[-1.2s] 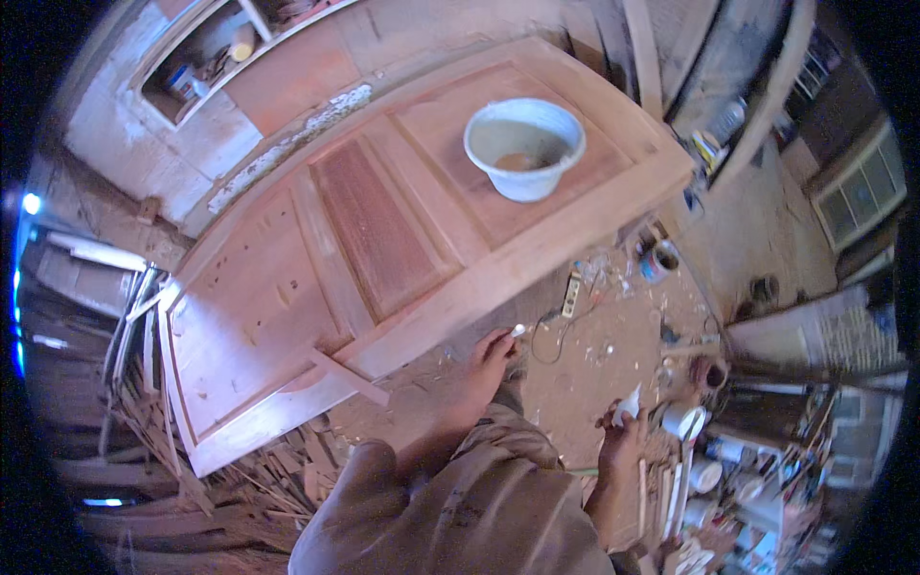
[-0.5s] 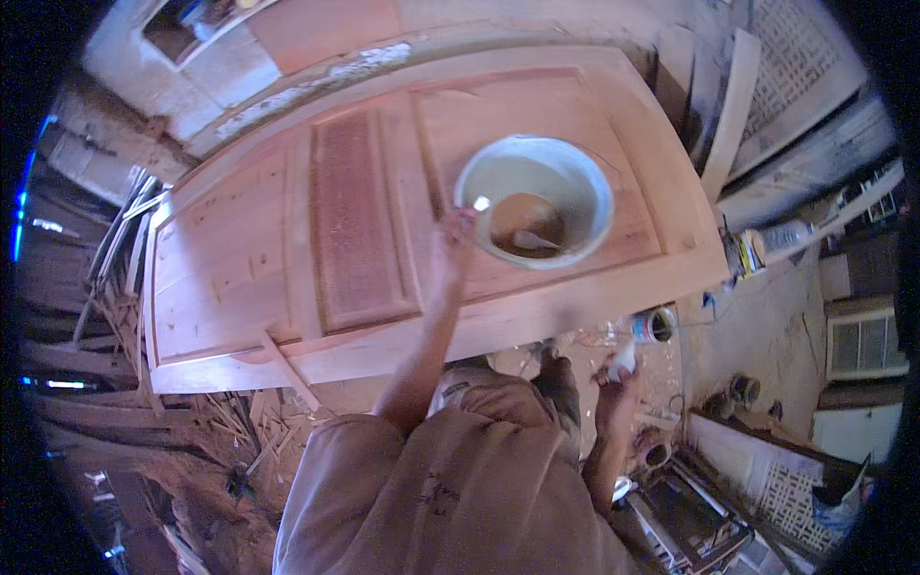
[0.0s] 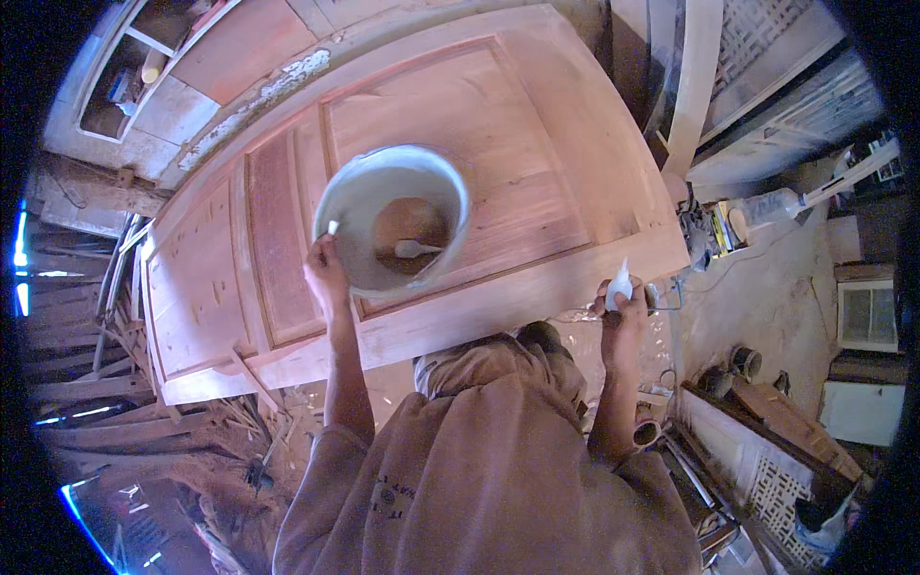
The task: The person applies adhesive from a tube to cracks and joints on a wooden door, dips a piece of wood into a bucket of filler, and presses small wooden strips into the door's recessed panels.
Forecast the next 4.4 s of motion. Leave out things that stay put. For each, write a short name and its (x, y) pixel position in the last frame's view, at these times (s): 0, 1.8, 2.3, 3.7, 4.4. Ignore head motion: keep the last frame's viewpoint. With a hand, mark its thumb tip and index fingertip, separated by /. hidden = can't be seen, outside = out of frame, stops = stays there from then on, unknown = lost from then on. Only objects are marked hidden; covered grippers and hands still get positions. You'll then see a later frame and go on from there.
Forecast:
white plastic bucket: (391, 223) (277, 288) stops
small white glue bottle: (620, 289) (548, 187) (545, 185) (552, 185) (554, 176)
small white bottle cap: (333, 227) (333, 359) (333, 356) (331, 354) hidden
left hand: (327, 240)/(332, 236) (327, 359)/(332, 361) stops
right hand: (617, 294)/(618, 280) (542, 184)/(550, 189) (539, 182)/(545, 188) (546, 183)/(550, 188) (553, 171)/(552, 178)

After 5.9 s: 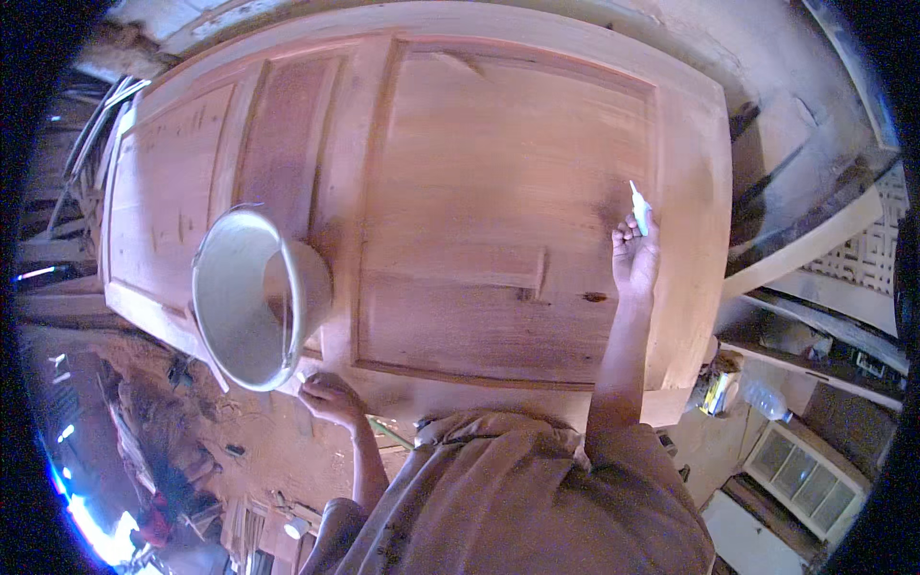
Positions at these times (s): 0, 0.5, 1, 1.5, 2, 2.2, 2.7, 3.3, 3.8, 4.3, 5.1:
small white glue bottle: (641, 211) (528, 122) (495, 90) (493, 89) (494, 88) (498, 86) (540, 105) (526, 307) (553, 307) (706, 283) (696, 208)
small white bottle cap: hidden hidden hidden hidden hidden hidden (308, 388) (312, 373) (299, 365) hidden hidden
left hand: (306, 385)/(317, 380) (309, 385)/(320, 383) (311, 387)/(315, 383) (311, 387)/(315, 382) (311, 387)/(317, 382) (313, 390)/(315, 382) (312, 385)/(321, 382) (315, 379)/(323, 378) (303, 373)/(307, 370) (296, 367)/(300, 372) (296, 372)/(299, 371)
right hand: (651, 212)/(640, 208) (528, 120)/(523, 119) (485, 88)/(490, 92) (487, 85)/(491, 90) (486, 84)/(489, 89) (491, 84)/(494, 89) (540, 105)/(532, 106) (543, 305)/(524, 302) (568, 310)/(545, 302) (712, 287)/(703, 279) (697, 203)/(692, 200)

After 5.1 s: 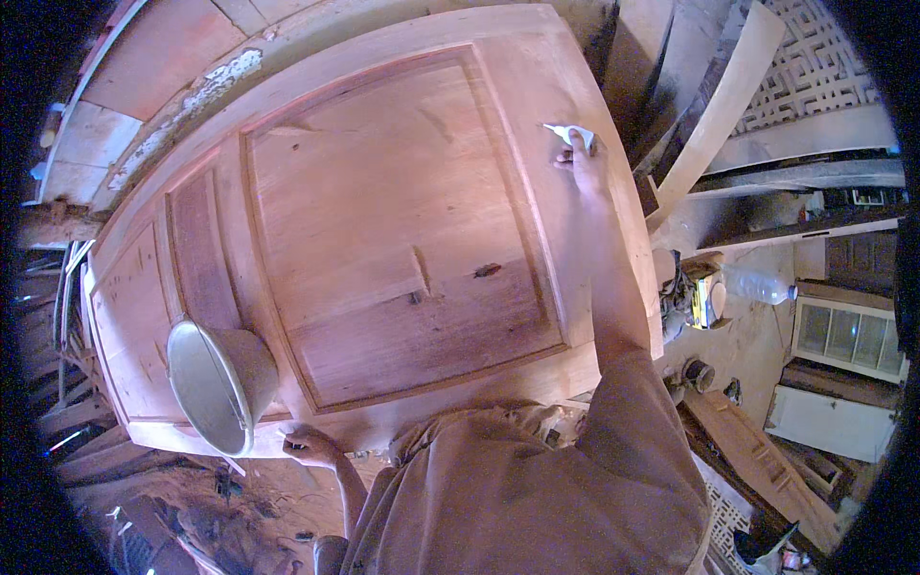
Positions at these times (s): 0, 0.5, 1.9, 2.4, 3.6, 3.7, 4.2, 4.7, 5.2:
small white glue bottle: (574, 135) (572, 135) (591, 135) (692, 335) (475, 494) (468, 500) (432, 524) (381, 534) (300, 501)
small white bottle cap: hidden hidden hidden (276, 428) (430, 496) (428, 502) (406, 518) (369, 531) hidden
left hand: (286, 436)/(292, 435) (286, 435)/(292, 434) (285, 436)/(294, 435) (283, 427)/(283, 429) (411, 499)/(410, 494) (409, 504)/(407, 499) (396, 517)/(394, 510) (361, 529)/(358, 523) (293, 500)/(298, 503)
right hand: (570, 130)/(567, 130) (570, 129)/(567, 132) (591, 133)/(587, 134) (698, 330)/(689, 323) (492, 487)/(477, 472) (486, 494)/(471, 479) (435, 513)/(438, 494) (384, 519)/(386, 508) (253, 373)/(266, 355)

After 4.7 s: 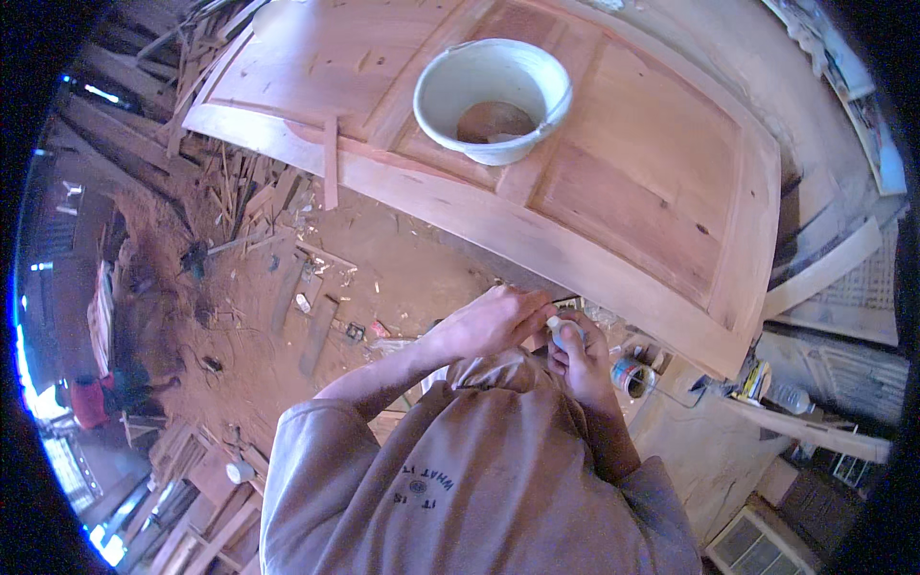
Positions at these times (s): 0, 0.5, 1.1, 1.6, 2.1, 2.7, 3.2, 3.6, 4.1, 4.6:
white plastic bucket: (492, 101) (503, 97) (637, 192) (642, 192) (642, 192) (642, 192) (642, 192) (642, 232) (638, 239) (630, 233)
small white glue bottle: (566, 332) (461, 252) (470, 214) (471, 155) (482, 159) (478, 154) (479, 136) stops
left hand: (550, 312)/(539, 309) (431, 249)/(421, 261) (486, 204)/(484, 207) (456, 159)/(451, 161) (477, 152)/(472, 144) (486, 150)/(479, 143) (523, 220)/(503, 207) (594, 274)/(579, 241) (587, 290)/(582, 276) (563, 286)/(561, 273)
right hand: (563, 326)/(558, 323) (533, 129)/(539, 135) (670, 241)/(671, 237) (607, 208)/(610, 186) (593, 223)/(584, 202) (598, 223)/(597, 216) (601, 220)/(601, 206) (602, 239)/(604, 218) (605, 252)/(607, 245) (586, 230)/(586, 225)

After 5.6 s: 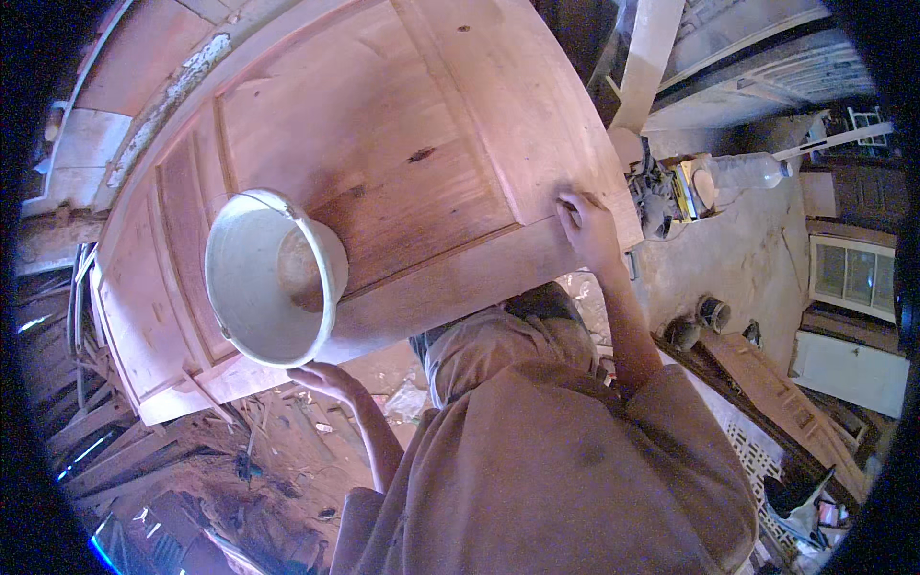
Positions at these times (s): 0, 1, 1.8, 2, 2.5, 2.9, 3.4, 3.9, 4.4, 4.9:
left hand: (296, 360)/(289, 355) (307, 329)/(299, 339) (307, 326)/(300, 335) (304, 326)/(294, 335) (306, 329)/(295, 337) (304, 329)/(295, 339) (309, 325)/(299, 335) (312, 325)/(298, 337) (317, 327)/(301, 338) (335, 321)/(324, 327)
right hand: (561, 209)/(564, 197) (541, 247)/(577, 197) (537, 246)/(569, 197) (528, 258)/(553, 206) (535, 242)/(573, 193) (526, 240)/(562, 188) (545, 231)/(575, 181) (539, 241)/(569, 186) (525, 261)/(545, 204) (558, 216)/(584, 173)

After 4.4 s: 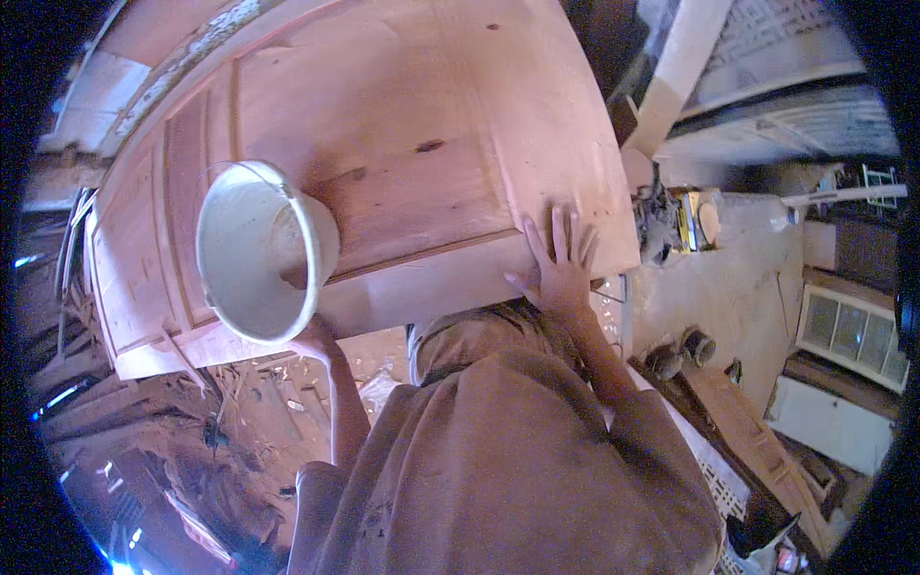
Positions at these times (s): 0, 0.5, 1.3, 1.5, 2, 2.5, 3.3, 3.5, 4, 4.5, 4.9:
thin wooden strip: (184, 361) (184, 361) (195, 342) (184, 357) (189, 366) (307, 308) (521, 220) (525, 210) (597, 213) (572, 206) (585, 191)
left hand: (300, 304)/(283, 313) (319, 301)/(308, 305) (213, 363)/(225, 368) (202, 377)/(209, 375) (197, 398)/(190, 388) (331, 420)/(332, 395) (466, 376)/(482, 327) (488, 356)/(502, 300) (512, 337)/(531, 281) (508, 345)/(524, 290) (498, 343)/(513, 289)
right hand: (515, 269)/(545, 216) (555, 230)/(589, 191) (561, 278)/(586, 256) (531, 267)/(563, 246) (229, 427)/(211, 387) (439, 390)/(445, 363) (524, 267)/(532, 237) (530, 255)/(536, 224) (593, 250)/(601, 218) (574, 255)/(580, 228) (586, 238)/(592, 205)

